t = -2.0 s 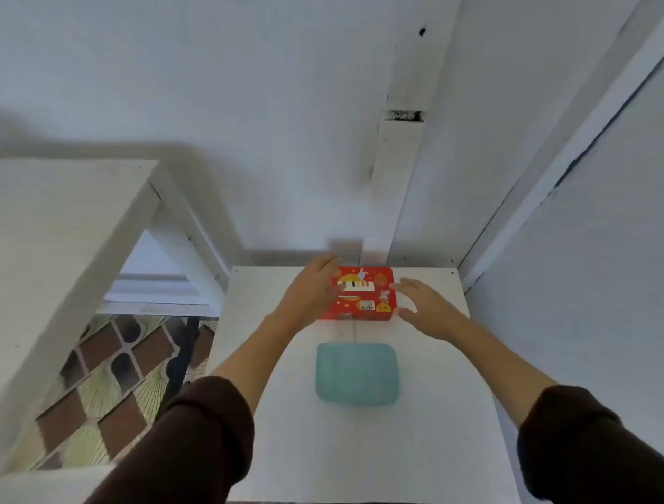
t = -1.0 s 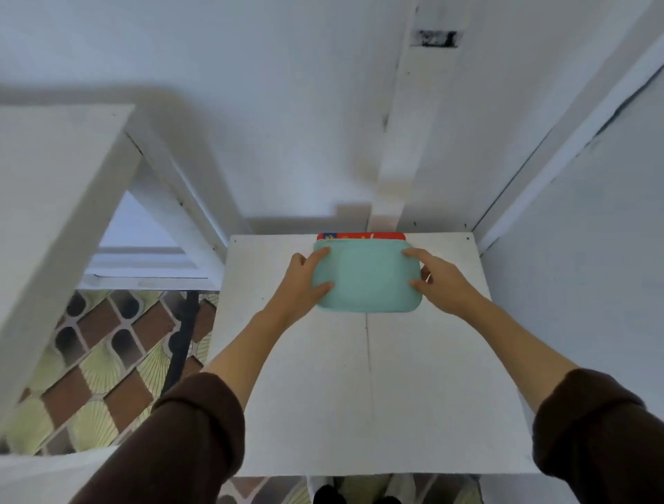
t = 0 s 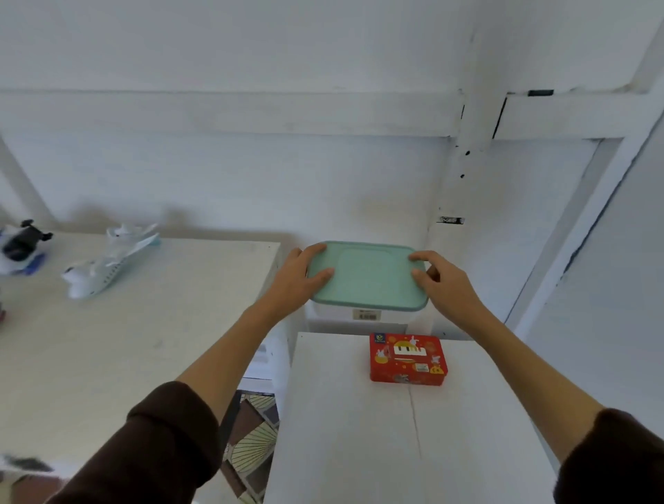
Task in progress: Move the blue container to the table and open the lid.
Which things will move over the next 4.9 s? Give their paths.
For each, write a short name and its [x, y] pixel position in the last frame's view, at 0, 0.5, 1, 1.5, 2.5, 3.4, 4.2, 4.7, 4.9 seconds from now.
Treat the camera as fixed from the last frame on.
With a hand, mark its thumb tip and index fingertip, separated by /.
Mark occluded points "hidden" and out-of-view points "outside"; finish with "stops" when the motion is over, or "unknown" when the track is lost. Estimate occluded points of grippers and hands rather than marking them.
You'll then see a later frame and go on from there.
teal plastic container lid: [368, 275] [188, 286] [121, 312] [127, 316] [115, 307] [105, 273] [113, 244] [127, 360] [135, 382]
clear plastic container: [367, 314] [216, 322] [164, 351] [166, 354] [157, 351] [177, 323] [179, 322] [169, 309] [169, 309]
left hand: [329, 264]/[323, 240] [174, 278]/[177, 258] [112, 306]/[122, 285] [123, 297]/[125, 286] [95, 292]/[116, 290] [117, 297]/[124, 288] [119, 295]/[125, 283] [116, 291]/[125, 282] [95, 328]/[124, 307]
right hand: [416, 266]/[408, 257] [248, 281]/[245, 274] [185, 304]/[189, 298] [131, 291]/[137, 275] [126, 286]/[125, 275] [141, 238]/[147, 231] [172, 243]/[160, 219] [182, 322]/[159, 317] [180, 334]/[167, 327]

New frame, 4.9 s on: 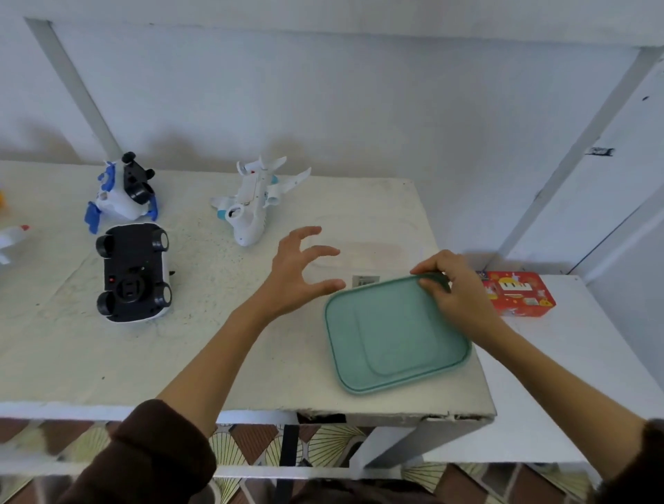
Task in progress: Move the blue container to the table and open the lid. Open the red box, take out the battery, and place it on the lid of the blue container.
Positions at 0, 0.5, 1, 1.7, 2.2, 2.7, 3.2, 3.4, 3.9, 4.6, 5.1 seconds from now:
teal plastic container lid: [397, 333] [376, 341] [367, 331] [352, 325] [352, 325] [352, 325] hidden hidden hidden hidden hidden
red tin lid: [514, 289] [514, 289] [514, 289] [514, 289] [514, 289] [514, 289] [514, 289] [514, 289] [511, 288] [516, 284] [546, 271]
left hand: [344, 279]/[342, 253] [340, 312]/[335, 259] [313, 289]/[319, 266] [361, 263]/[368, 234] [535, 282]/[542, 258] [576, 312]/[566, 294] [507, 311]/[484, 292] [496, 317]/[471, 295] [487, 311]/[463, 297] [486, 318]/[463, 295] [526, 287]/[512, 276]
right hand: [422, 281]/[413, 274] [400, 293]/[406, 252] [406, 291]/[402, 268] [416, 270]/[412, 236] [568, 285]/[566, 257] [622, 315]/[610, 289] [549, 309]/[537, 286] [528, 311]/[514, 279] [515, 312]/[496, 273] [522, 304]/[495, 274] [547, 296]/[516, 262]

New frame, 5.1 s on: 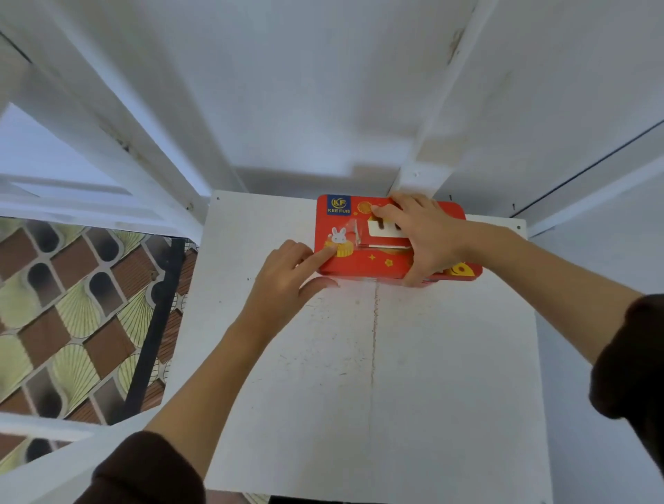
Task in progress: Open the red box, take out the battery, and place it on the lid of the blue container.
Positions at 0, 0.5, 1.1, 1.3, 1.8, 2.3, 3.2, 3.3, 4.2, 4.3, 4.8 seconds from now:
red tin lid: [396, 239] [389, 331] [374, 343] stops
bunch of mostly green and black batteries: hidden [393, 250] [393, 250] [393, 250] [393, 250] [396, 242] [385, 243] [397, 234] [392, 243] [390, 244] [413, 248]
left hand: [333, 272]/[328, 242] [308, 291]/[311, 292] [318, 311]/[316, 306] [319, 308]/[316, 297] [348, 246]/[353, 237] [357, 249]/[359, 251] [364, 244]/[363, 224] [365, 243]/[371, 229] [351, 221]/[363, 202] [351, 226]/[364, 211] [362, 236]/[366, 239]
right hand: [393, 282]/[371, 205] [439, 316]/[444, 322] [424, 343]/[429, 329] [428, 336]/[438, 318] [396, 234]/[392, 235] [392, 244]/[396, 241] [382, 241]/[392, 244] [389, 232]/[393, 238] [384, 242]/[396, 244] [385, 245]/[394, 247] [405, 241]/[400, 233]

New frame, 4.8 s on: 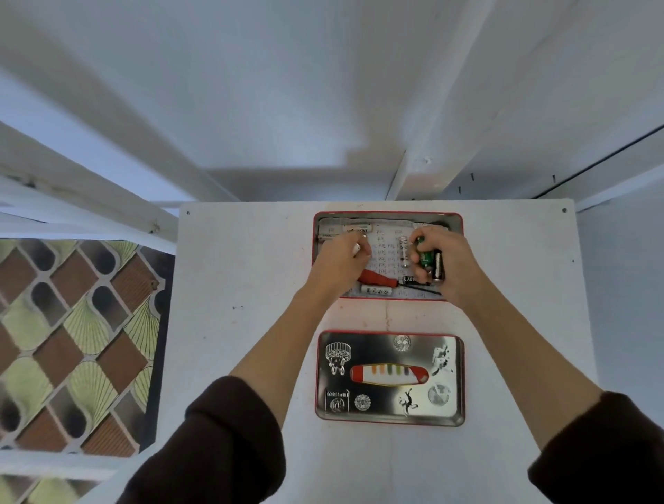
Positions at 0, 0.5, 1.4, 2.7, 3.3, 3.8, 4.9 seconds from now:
bunch of mostly white batteries: [357, 246] [360, 244] [355, 261] [318, 254] [381, 257] [408, 256] [350, 237]
bunch of mostly green and black batteries: [430, 261] [424, 255] [401, 249] [360, 254] [429, 236] [461, 247] [428, 242]
left hand: [363, 246]/[368, 248] [361, 253]/[354, 257] [358, 246]/[376, 243] [320, 244]/[339, 226] [397, 270]/[396, 265] [420, 263]/[412, 256] [350, 232]/[348, 219]
right hand: [419, 251]/[411, 244] [406, 245]/[404, 243] [386, 251]/[389, 251] [362, 257]/[352, 245] [414, 220]/[412, 227] [444, 218]/[433, 218] [409, 237]/[419, 233]

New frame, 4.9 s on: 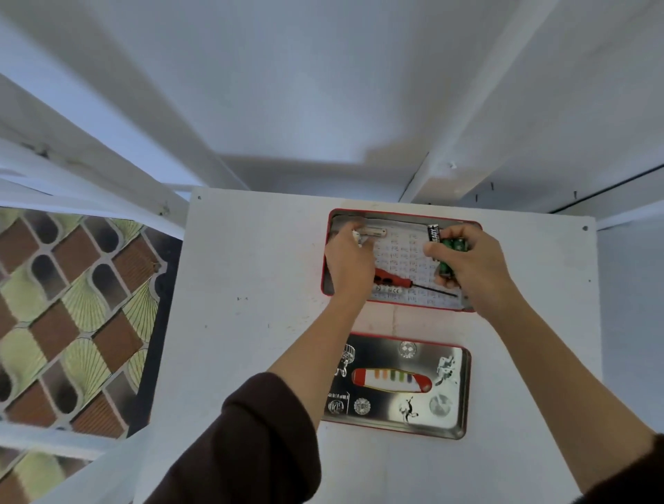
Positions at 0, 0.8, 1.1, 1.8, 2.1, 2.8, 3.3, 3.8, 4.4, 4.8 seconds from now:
bunch of mostly white batteries: [362, 237] [367, 232] [339, 239] [306, 246] [314, 242] [322, 198] hidden hidden hidden hidden
bunch of mostly green and black batteries: [446, 249] [443, 259] [408, 279] [401, 251] [396, 246] [461, 231] hidden hidden hidden hidden
red-handled screwdriver: [405, 283] [405, 283] [386, 275] [396, 231] [394, 230] [407, 262] stops
left hand: [365, 232]/[363, 218] [386, 230]/[376, 230] [357, 233]/[354, 237] [324, 230]/[320, 240] [330, 227]/[328, 235] [352, 188]/[342, 200] unknown
right hand: [427, 242]/[438, 239] [417, 261]/[421, 252] [399, 292]/[396, 291] [392, 259]/[392, 242] [389, 248]/[392, 229] [432, 207]/[438, 225] unknown

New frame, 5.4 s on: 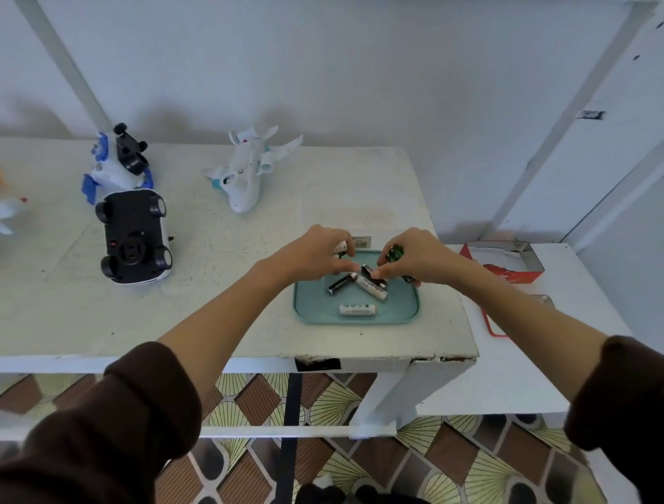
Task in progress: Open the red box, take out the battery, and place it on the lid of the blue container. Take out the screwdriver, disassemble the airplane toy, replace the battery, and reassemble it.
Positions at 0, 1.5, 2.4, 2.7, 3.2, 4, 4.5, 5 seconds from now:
bunch of mostly white batteries: [347, 268] [329, 269] [327, 282] [329, 271] [338, 271] [358, 290] [358, 290] hidden
bunch of mostly green and black batteries: [389, 262] [391, 266] [378, 276] [378, 268] [373, 263] [391, 269] [391, 269] hidden
left hand: [361, 266]/[352, 253] [337, 250]/[349, 243] [333, 286]/[347, 277] [337, 248]/[336, 240] [346, 248]/[348, 234] [441, 210]/[443, 214] [588, 243]/[587, 246] [547, 236]/[549, 238]
right hand: [367, 274]/[379, 267] [389, 254]/[365, 245] [379, 269]/[362, 263] [382, 268]/[377, 245] [367, 265]/[358, 236] [460, 248]/[451, 236] [645, 262]/[635, 254] [635, 252]/[626, 247]

